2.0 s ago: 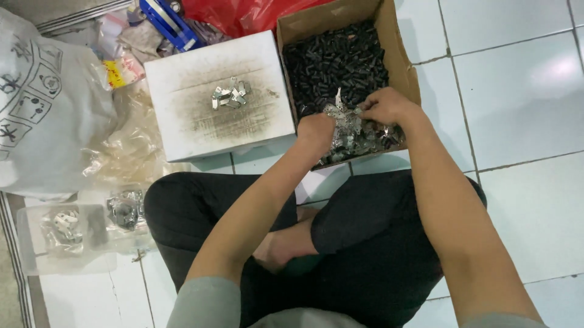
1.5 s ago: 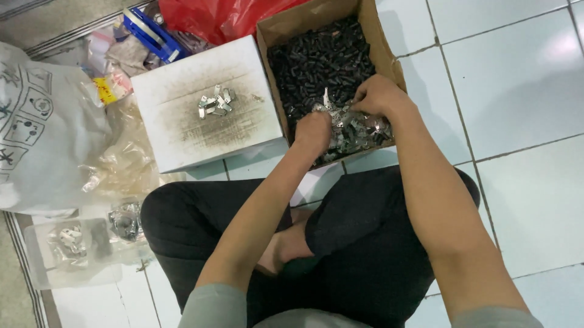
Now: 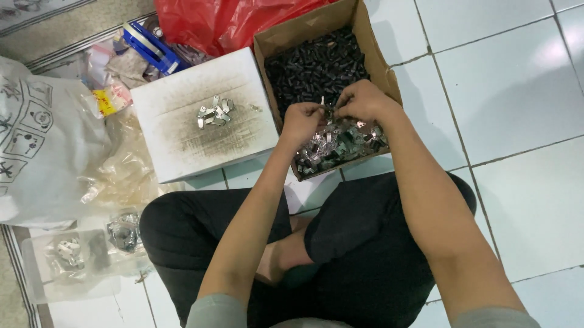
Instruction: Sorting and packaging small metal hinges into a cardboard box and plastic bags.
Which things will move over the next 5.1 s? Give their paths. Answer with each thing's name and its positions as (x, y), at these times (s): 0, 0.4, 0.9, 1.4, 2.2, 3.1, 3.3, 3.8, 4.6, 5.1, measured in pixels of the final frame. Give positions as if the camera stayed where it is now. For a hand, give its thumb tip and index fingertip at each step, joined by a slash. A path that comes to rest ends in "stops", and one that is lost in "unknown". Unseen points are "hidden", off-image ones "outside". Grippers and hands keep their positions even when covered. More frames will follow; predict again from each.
handful of small metal hinges: (326, 113) (323, 111) (305, 106) (307, 105) (306, 105) (315, 114) (308, 111) (301, 111) (312, 112) (302, 113)
left hand: (325, 112)/(329, 109) (324, 99)/(331, 99) (305, 92)/(315, 92) (308, 93)/(316, 94) (304, 91)/(315, 93) (313, 110)/(319, 106) (304, 102)/(312, 97) (299, 100)/(306, 97) (314, 105)/(316, 105) (304, 106)/(310, 102)
right hand: (334, 115)/(336, 108) (324, 105)/(328, 98) (340, 119)/(342, 123) (366, 110)/(364, 111) (310, 153)/(314, 148) (332, 120)/(340, 121) (332, 131)/(332, 119) (314, 139)/(321, 139) (332, 116)/(337, 119) (303, 144)/(306, 143)

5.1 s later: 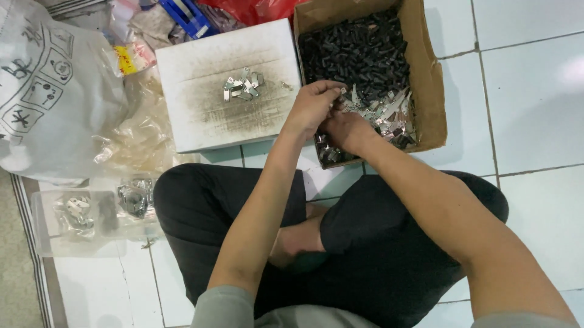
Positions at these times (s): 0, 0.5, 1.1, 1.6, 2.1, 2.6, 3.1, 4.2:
handful of small metal hinges: (337, 98) (341, 99) (361, 103) (350, 96) (274, 86) (241, 78) hidden hidden
left hand: (340, 90)/(346, 87) (338, 88)/(342, 88) (356, 99)/(360, 90) (351, 93)/(346, 86) (259, 85)/(262, 76) (223, 91)/(231, 75) (225, 100)/(226, 92) (227, 106)/(232, 95)
right hand: (328, 131)/(330, 130) (365, 116)/(362, 108) (375, 104)/(372, 95) (350, 101)/(353, 92) (284, 84)/(285, 79) (261, 82)/(256, 69) (258, 84)/(252, 76) (250, 102)/(247, 92)

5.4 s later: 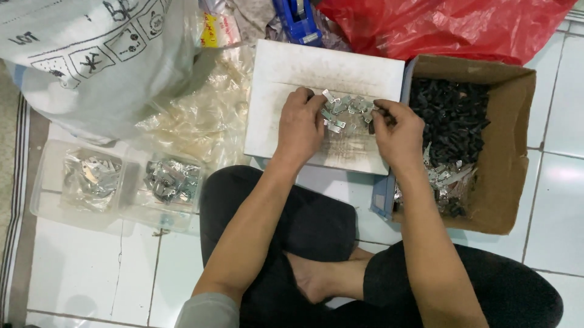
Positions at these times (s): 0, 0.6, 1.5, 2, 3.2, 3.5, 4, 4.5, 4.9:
pile of small metal hinges: (346, 112) (346, 113) (334, 112) (341, 116) (341, 116) (341, 116) (341, 116) (341, 116) (330, 109)
small silver hinge pieces: hidden hidden hidden hidden hidden (447, 180) (461, 162) (351, 122) hidden
left hand: (317, 114)/(325, 102) (334, 120)/(335, 116) (313, 113)/(323, 102) (323, 115)/(329, 102) (418, 179)/(415, 183) (428, 182)/(423, 177) (457, 163)/(455, 159) (342, 122)/(346, 115) (367, 129)/(369, 118)
right hand: (376, 114)/(376, 102) (368, 130)/(373, 117) (353, 116)/(349, 96) (452, 140)/(457, 127) (474, 193)/(471, 185) (464, 189)/(461, 181) (473, 167)/(474, 159) (361, 123)/(359, 114) (475, 136)/(477, 129)

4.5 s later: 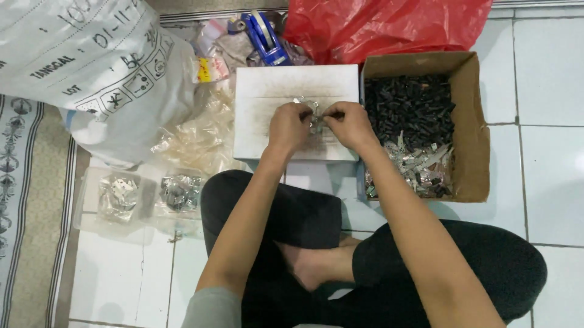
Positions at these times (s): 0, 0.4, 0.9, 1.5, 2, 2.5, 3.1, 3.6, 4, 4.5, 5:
pile of small metal hinges: (312, 117) (298, 109) stops
small silver hinge pieces: hidden hidden hidden (428, 141) (350, 115) hidden hidden hidden hidden hidden hidden
small clear plastic bag: hidden hidden hidden hidden hidden hidden hidden hidden hidden (222, 91) (207, 95)
heap of yellowish clear plastic bags: (200, 135) (200, 135) (200, 135) (200, 135) (200, 135) (200, 135) (200, 135) (196, 136) (195, 123) stops
left hand: (308, 118)/(312, 112) (325, 118)/(326, 110) (399, 154)/(399, 155) (420, 138)/(425, 136) (342, 117)/(344, 109) (283, 124)/(285, 115) (230, 106)/(232, 100) (157, 130)/(162, 127) (220, 134)/(194, 132) (194, 128)/(180, 126) (187, 132)/(183, 127)
right hand: (326, 118)/(324, 111) (426, 113)/(428, 107) (419, 165)/(416, 162) (438, 139)/(436, 135) (357, 116)/(354, 107) (328, 121)/(329, 105) (257, 96)/(256, 87) (202, 130)/(190, 119) (210, 83)/(202, 73) (237, 81)/(238, 87) (220, 101)/(222, 96)

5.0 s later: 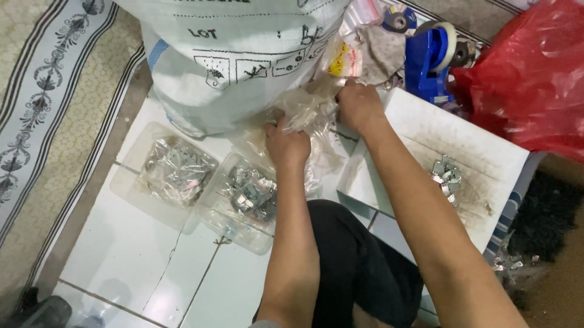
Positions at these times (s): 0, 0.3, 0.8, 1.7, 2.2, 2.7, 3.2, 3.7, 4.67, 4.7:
small clear plastic bag: (330, 93) (327, 94) (360, 113) (343, 168) (419, 267) (450, 288) (467, 289) (483, 295) (478, 241) (478, 239)
heap of yellowish clear plastic bags: (299, 123) (299, 123) (311, 122) (315, 153) stops
left hand: (296, 133)/(289, 121) (295, 131)/(289, 121) (304, 137)/(288, 120) (326, 149)/(320, 141) (419, 265)/(414, 253) (455, 291)/(444, 277) (477, 288)/(466, 289) (481, 291)/(470, 286) (484, 257)/(497, 230) (486, 255)/(496, 228)
right hand: (345, 108)/(347, 103) (345, 107)/(345, 107) (384, 113)/(379, 97) (363, 176)/(364, 170) (442, 258)/(437, 244) (494, 295)/(502, 286) (475, 296)/(475, 285) (490, 303)/(486, 290) (500, 244)/(500, 231) (501, 241)/(502, 229)

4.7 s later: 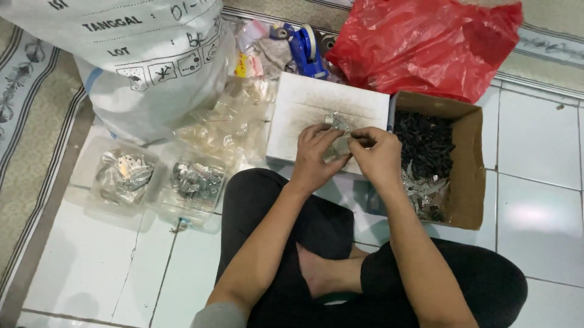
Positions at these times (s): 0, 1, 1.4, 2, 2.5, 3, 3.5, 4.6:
pile of small metal hinges: (339, 123) (335, 127) (330, 125) (339, 123) (331, 124) (327, 123) (324, 123) (328, 128)
small clear plastic bag: (340, 145) (311, 130) (313, 133) (318, 133) (319, 134) (318, 134) (317, 132) (313, 130)
left hand: (350, 155)/(344, 131) (324, 134)/(310, 117) (328, 136)/(314, 119) (331, 139)/(320, 119) (330, 140)/(321, 120) (333, 140)/(322, 119) (332, 136)/(320, 118) (328, 134)/(313, 118)
right hand: (352, 140)/(354, 134) (333, 139)/(334, 123) (341, 131)/(339, 131) (350, 115)/(347, 105) (340, 127)/(331, 122) (333, 117)/(325, 107) (329, 115)/(323, 107) (335, 134)/(333, 129)

